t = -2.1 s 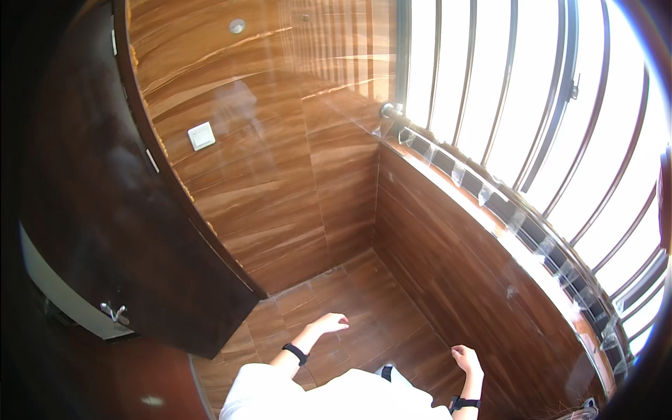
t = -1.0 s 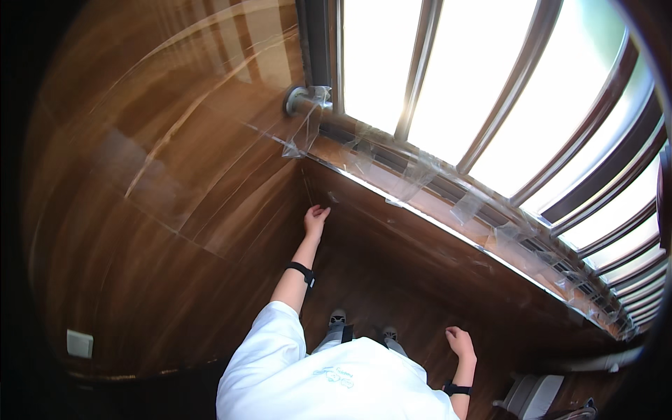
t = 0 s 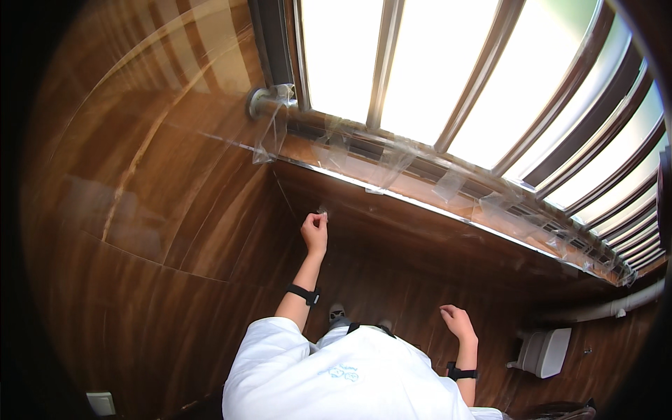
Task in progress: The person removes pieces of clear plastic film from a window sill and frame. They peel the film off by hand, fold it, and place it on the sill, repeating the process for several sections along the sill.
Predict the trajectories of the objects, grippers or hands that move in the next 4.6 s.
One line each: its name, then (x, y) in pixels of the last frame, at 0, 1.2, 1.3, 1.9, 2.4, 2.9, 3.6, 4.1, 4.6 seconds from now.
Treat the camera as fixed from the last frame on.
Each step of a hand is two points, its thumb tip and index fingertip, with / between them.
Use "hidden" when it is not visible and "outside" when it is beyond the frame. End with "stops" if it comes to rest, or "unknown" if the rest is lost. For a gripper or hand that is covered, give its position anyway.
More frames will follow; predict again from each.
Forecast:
clear plastic tape strip: (322, 211) (349, 274) (349, 275) (343, 258) (346, 265) (346, 275) (352, 270) (353, 273) (368, 269)
left hand: (324, 214)/(322, 221) (324, 282)/(318, 288) (322, 280)/(316, 287) (325, 268)/(318, 273) (325, 273)/(319, 277) (297, 268)/(291, 272) (298, 271)/(294, 278) (304, 278)/(301, 282) (310, 278)/(307, 276)
right hand: (443, 312)/(443, 308) (378, 238)/(366, 240) (373, 249)/(363, 249) (361, 277)/(365, 257) (375, 268)/(374, 257) (393, 273)/(386, 267) (424, 265)/(414, 260) (414, 256)/(412, 254) (417, 265)/(410, 266)

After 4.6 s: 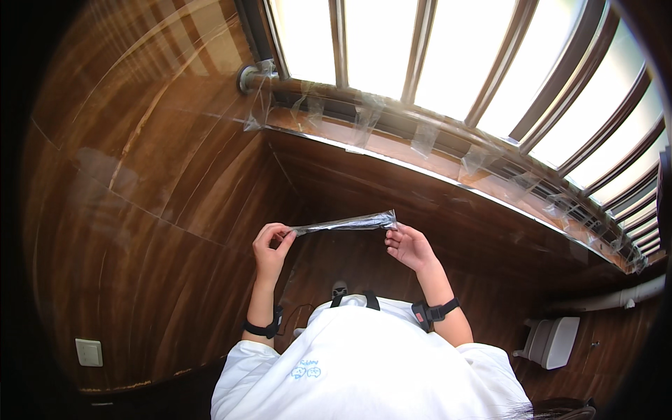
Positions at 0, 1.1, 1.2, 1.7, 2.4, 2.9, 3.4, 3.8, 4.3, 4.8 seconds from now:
clear plastic tape strip: (346, 224) (392, 213) (394, 211) (389, 220) (398, 225) (398, 227) (399, 227) (404, 222) (401, 226) (381, 213)
left hand: (292, 233)/(288, 230) (361, 236)/(357, 235) (361, 235)/(357, 234) (369, 219)/(369, 220) (372, 220)/(370, 218) (372, 223)/(371, 223) (373, 228)/(376, 223) (373, 229)/(379, 226) (376, 229)/(381, 226) (359, 206)/(360, 198)
right hand: (400, 225)/(393, 226) (406, 217)/(392, 206) (401, 218)/(389, 211) (392, 222)/(370, 214) (377, 235)/(383, 222) (381, 242)/(383, 223) (389, 235)/(391, 220) (393, 230)/(396, 217) (392, 232)/(394, 221) (389, 240)/(394, 222)

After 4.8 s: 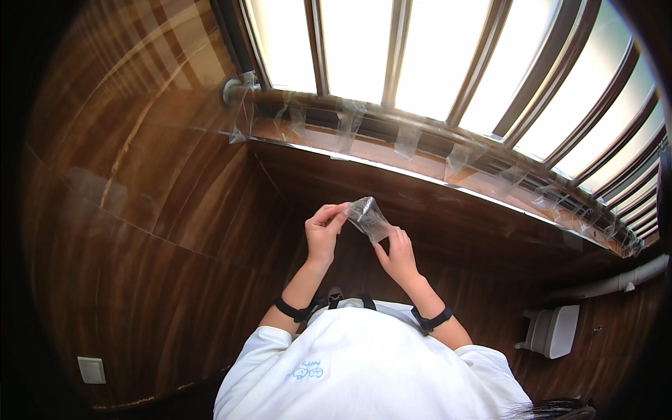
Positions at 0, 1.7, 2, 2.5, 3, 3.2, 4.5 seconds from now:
clear plastic tape strip: (368, 217) (239, 29) stops
long clear plastic tape strip: hidden (454, 204) (454, 204) (451, 208) (442, 212) (437, 217) (403, 237)
left hand: (347, 212)/(347, 204) (218, 64)/(218, 54) (240, 103)/(238, 96) (331, 198)/(331, 194) (355, 217)/(355, 213) (360, 222)/(359, 218) (383, 220)/(385, 223)
right hand: (379, 243)/(382, 225) (428, 252)/(441, 239) (453, 213)/(467, 206) (458, 214)/(459, 214) (447, 224)/(447, 224) (442, 231)/(443, 232) (415, 258)/(419, 262)

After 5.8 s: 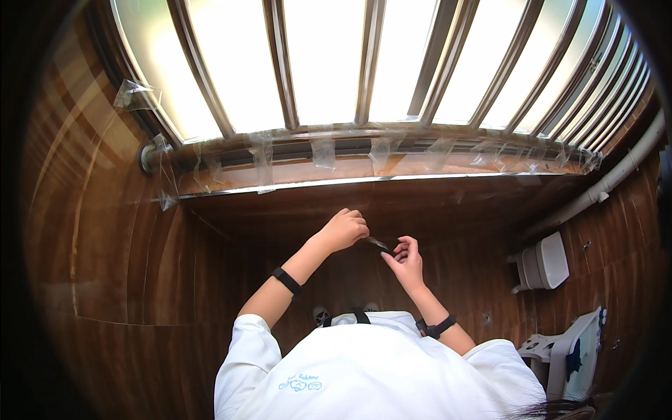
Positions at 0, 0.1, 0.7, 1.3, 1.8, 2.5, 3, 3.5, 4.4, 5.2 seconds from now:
long clear plastic tape strip: (376, 241) (378, 240) (377, 227) (378, 232) (381, 240) (373, 243) (349, 248) (340, 247) (364, 235) (381, 240)
left hand: (363, 237)/(364, 236) (364, 235)/(365, 234) (366, 228)/(365, 227) (366, 226)/(369, 225) (373, 228)/(373, 227) (363, 232)/(366, 229) (326, 245)/(324, 240) (310, 226)/(314, 226) (326, 256)/(322, 236) (346, 261)/(345, 256)
right hand: (384, 256)/(398, 241) (376, 261)/(393, 240) (375, 234)/(376, 231) (379, 237)/(380, 236) (376, 248)/(386, 235) (382, 241)/(374, 243) (365, 261)/(359, 261) (364, 261)/(360, 263) (411, 231)/(405, 232) (417, 229)/(409, 230)

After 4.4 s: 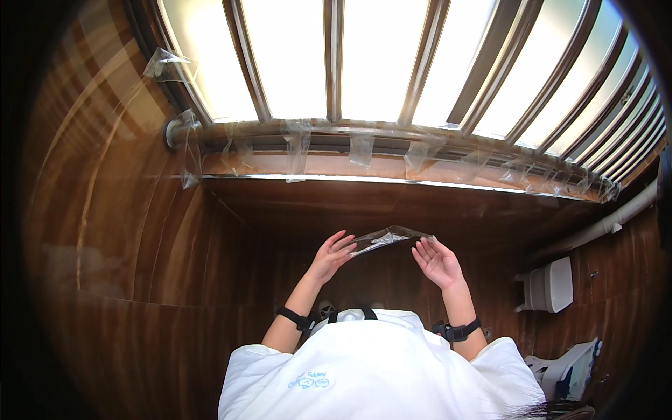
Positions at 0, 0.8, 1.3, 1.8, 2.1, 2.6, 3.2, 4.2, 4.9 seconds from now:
long clear plastic tape strip: (388, 236) (405, 244) (404, 247) (411, 251) (407, 252) (396, 253) (365, 248) outside outside
left hand: (346, 253)/(345, 232) (366, 261)/(365, 255) (379, 258)/(380, 248) (385, 273)/(387, 267) (390, 279)/(389, 274) (389, 270)/(388, 268) (360, 270)/(356, 228) (305, 259)/(291, 227) (326, 265)/(323, 248)
right hand: (435, 239)/(430, 239) (443, 237)/(434, 238) (423, 244)/(417, 243) (421, 247)/(415, 246) (414, 253)/(408, 251) (405, 263)/(400, 259) (400, 222)/(373, 222) outside (393, 200)/(389, 158)

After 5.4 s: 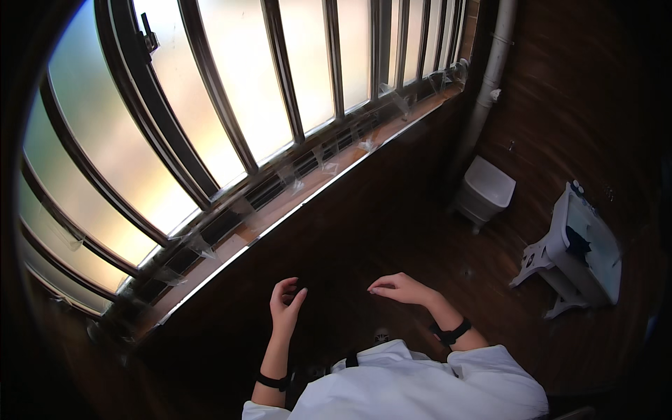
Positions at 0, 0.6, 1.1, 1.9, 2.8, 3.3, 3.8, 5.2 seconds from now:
small clear plastic tape piece: hidden (314, 225) (316, 226) (291, 228) (103, 190) (100, 192) (100, 192) hidden
left hand: (304, 292)/(295, 281) (309, 229)/(304, 228) (310, 229)/(310, 230) (279, 246)/(282, 245) (111, 205)/(111, 201) (220, 239)/(210, 238) (318, 244)/(308, 247) (337, 236)/(339, 244)
right hand: (376, 292)/(370, 290) (447, 298)/(441, 300) (438, 294)/(432, 296) (421, 287)/(416, 291) (396, 290)/(392, 294) (401, 299)/(396, 302) (451, 299)/(446, 302) (451, 216)/(449, 219)

